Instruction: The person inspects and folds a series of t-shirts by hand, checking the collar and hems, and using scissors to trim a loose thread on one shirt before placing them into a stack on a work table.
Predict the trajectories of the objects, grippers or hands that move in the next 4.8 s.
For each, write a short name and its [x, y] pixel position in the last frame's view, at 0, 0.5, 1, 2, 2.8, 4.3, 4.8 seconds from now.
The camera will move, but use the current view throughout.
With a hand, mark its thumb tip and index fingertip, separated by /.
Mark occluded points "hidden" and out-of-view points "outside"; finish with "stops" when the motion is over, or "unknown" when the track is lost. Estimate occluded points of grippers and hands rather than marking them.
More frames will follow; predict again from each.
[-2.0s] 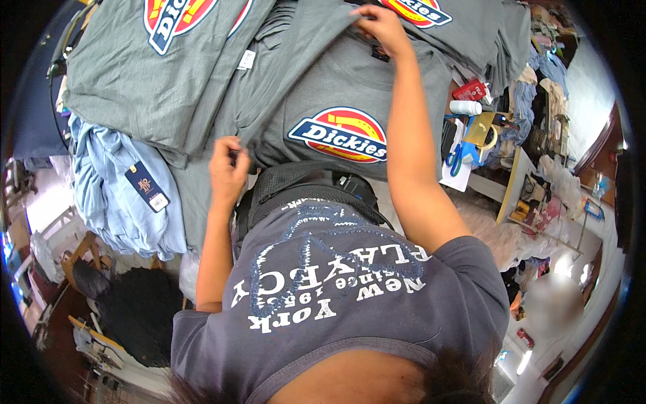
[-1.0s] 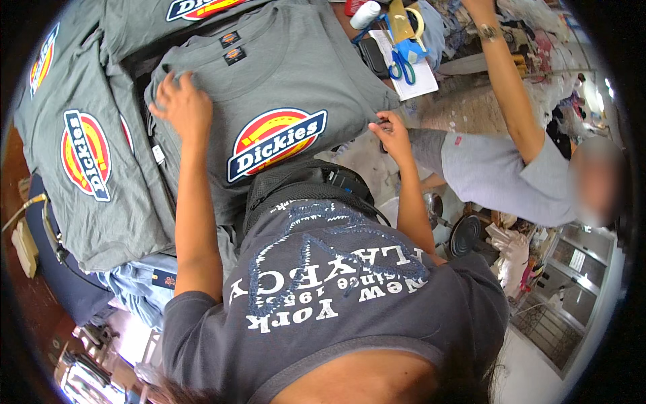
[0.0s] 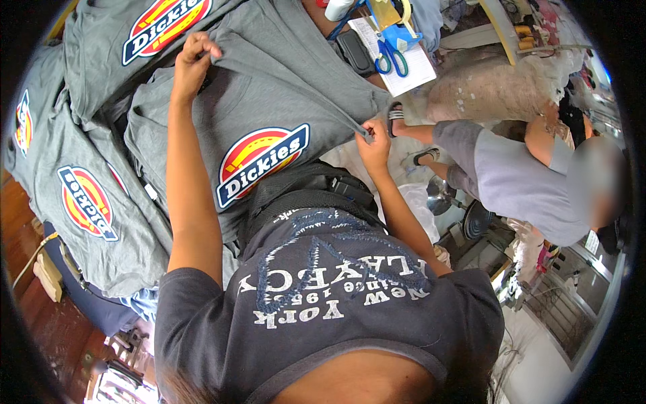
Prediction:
grey Dickies t-shirt: [257, 126] [261, 121] [253, 129] [241, 127] [250, 124] [221, 100] outside
left hand: [211, 55]/[217, 52] [230, 39]/[236, 29] [160, 80]/[156, 73] [340, 136]/[330, 90] [145, 101]/[136, 100] unknown
right hand: [359, 133]/[366, 129] [362, 129]/[370, 129] [363, 79]/[368, 80] [238, 14]/[248, 6] [245, 14]/[251, 5] unknown

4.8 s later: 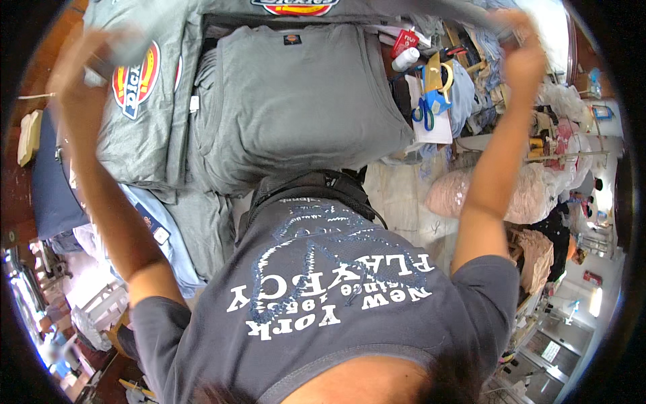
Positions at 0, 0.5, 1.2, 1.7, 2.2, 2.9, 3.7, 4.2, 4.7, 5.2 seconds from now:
grey Dickies t-shirt: [404, 8] [301, 108] [304, 113] [298, 121] [298, 106] [294, 96] [299, 93] [300, 99] [304, 150] [294, 106]
right hand: [503, 41]/[498, 25] [381, 168]/[380, 164] [380, 157]/[390, 153] [368, 186]/[376, 182] [403, 140]/[408, 132] [403, 91]/[400, 80] [411, 165]/[406, 155] [428, 154]/[426, 139] [484, 163]/[481, 162] [423, 70]/[418, 60]

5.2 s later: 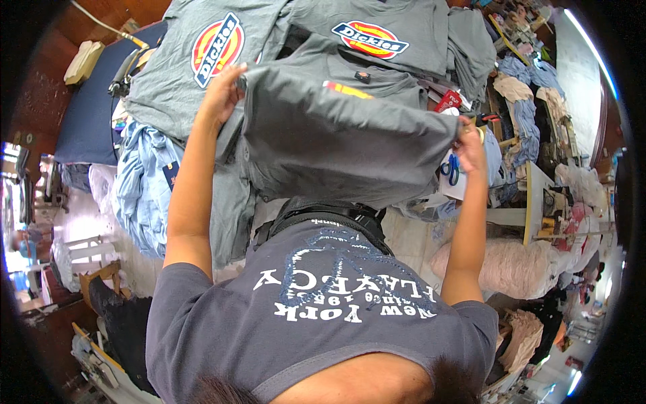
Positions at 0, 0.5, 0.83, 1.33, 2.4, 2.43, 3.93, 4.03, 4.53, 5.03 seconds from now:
grey Dickies t-shirt: [343, 131] [337, 99] [321, 131] [159, 63] [338, 43] [342, 44] [342, 44] hidden hidden hidden
grey Dickies t-shirt: [361, 71] [361, 71] [361, 71] [361, 71] [352, 124] [350, 125] [355, 117] [354, 110] [344, 112] [338, 115]
left hand: [238, 69]/[243, 72] [174, 26]/[194, 23] [172, 130]/[151, 89] [40, 112]/[33, 101] [259, 151]/[249, 142] [258, 152]/[248, 143] [195, 48]/[198, 46] [218, 14]/[217, 3] [259, 95]/[257, 82] [240, 135]/[231, 125]
right hand: [460, 128]/[458, 119] [518, 87]/[508, 69] [487, 98]/[482, 62] outside [422, 173]/[428, 164] [422, 179]/[430, 171] [530, 152]/[527, 143] [534, 115]/[530, 107] [435, 136]/[435, 128] [429, 181]/[426, 173]

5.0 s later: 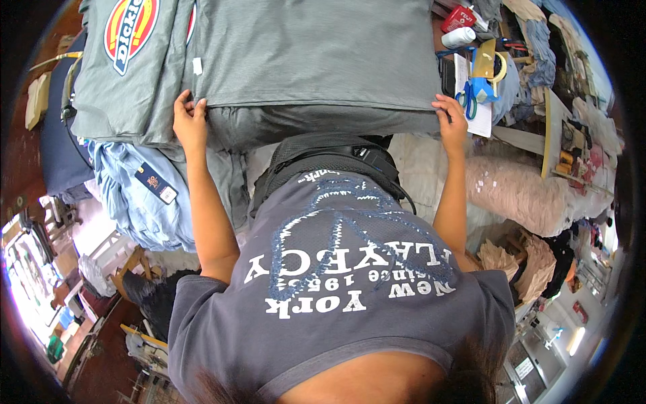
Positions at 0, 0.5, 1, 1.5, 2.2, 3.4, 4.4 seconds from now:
grey Dickies t-shirt: [315, 50] [315, 47] [315, 27] [318, 24] [315, 25] [314, 24] [310, 30]
blue-handled scissors: [467, 98] [467, 98] [467, 98] [467, 98] [467, 98] [467, 97] [375, 123]
left hand: [204, 101]/[191, 93] [188, 95]/[183, 86] [255, 70]/[253, 49] [255, 74]/[252, 56] [218, 74]/[214, 63] [342, 99]/[337, 85] [346, 102]/[342, 92]
right hand: [440, 113]/[437, 104] [447, 89]/[445, 87] [403, 71]/[406, 54] [397, 88]/[396, 75] [374, 67]/[378, 58] [465, 106]/[475, 98] [372, 146]/[384, 120]

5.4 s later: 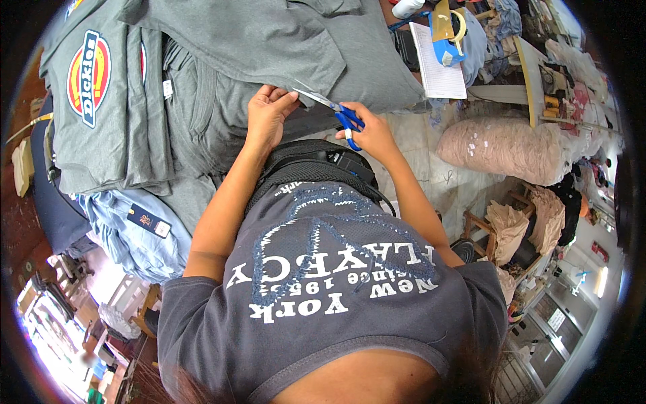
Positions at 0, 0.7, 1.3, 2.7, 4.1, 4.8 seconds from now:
grey Dickies t-shirt: [252, 40] [253, 37] [253, 39] [251, 20] [250, 37] [251, 39]
blue-handled scissors: [338, 111] [325, 100] [322, 96] [433, 68] stops
small piece of masking tape: hidden hidden hidden hidden [462, 78] [302, 92]
left hand: [296, 92]/[288, 88] [294, 89]/[285, 81] [294, 91]/[286, 84] [289, 98]/[279, 87] [281, 85]/[272, 87] [278, 87]/[273, 84]
right hand: [338, 136]/[347, 107] [328, 126]/[336, 96] [323, 121]/[332, 92] [458, 40]/[451, 47] [459, 78]/[458, 79] [304, 91]/[312, 78]

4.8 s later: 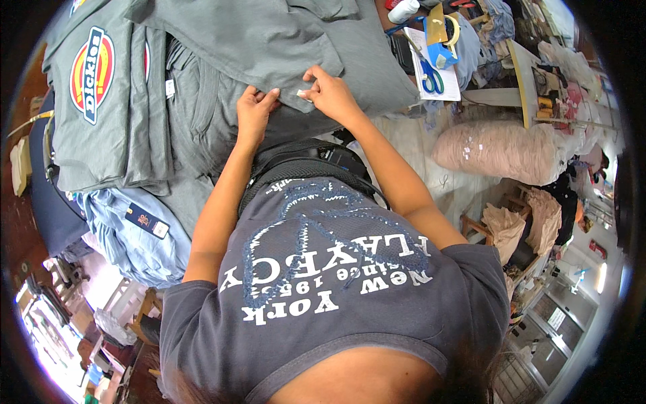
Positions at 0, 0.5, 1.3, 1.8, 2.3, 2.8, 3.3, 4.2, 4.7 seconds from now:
grey Dickies t-shirt: [252, 42] [267, 44] [307, 60] outside [271, 73] [253, 61] outside [478, 74] [500, 138]
small piece of masking tape: [302, 94] [313, 100] [438, 73] [525, 73] [525, 73] [525, 73] [525, 73] hidden hidden
left hand: [278, 89]/[273, 87] [264, 81]/[258, 76] [237, 18]/[215, 4] unknown
right hand: [303, 94]/[311, 81] [319, 114]/[325, 100] [441, 163]/[420, 154] [543, 94]/[548, 82] [384, 64]/[382, 66] [389, 6]/[386, 10] unknown

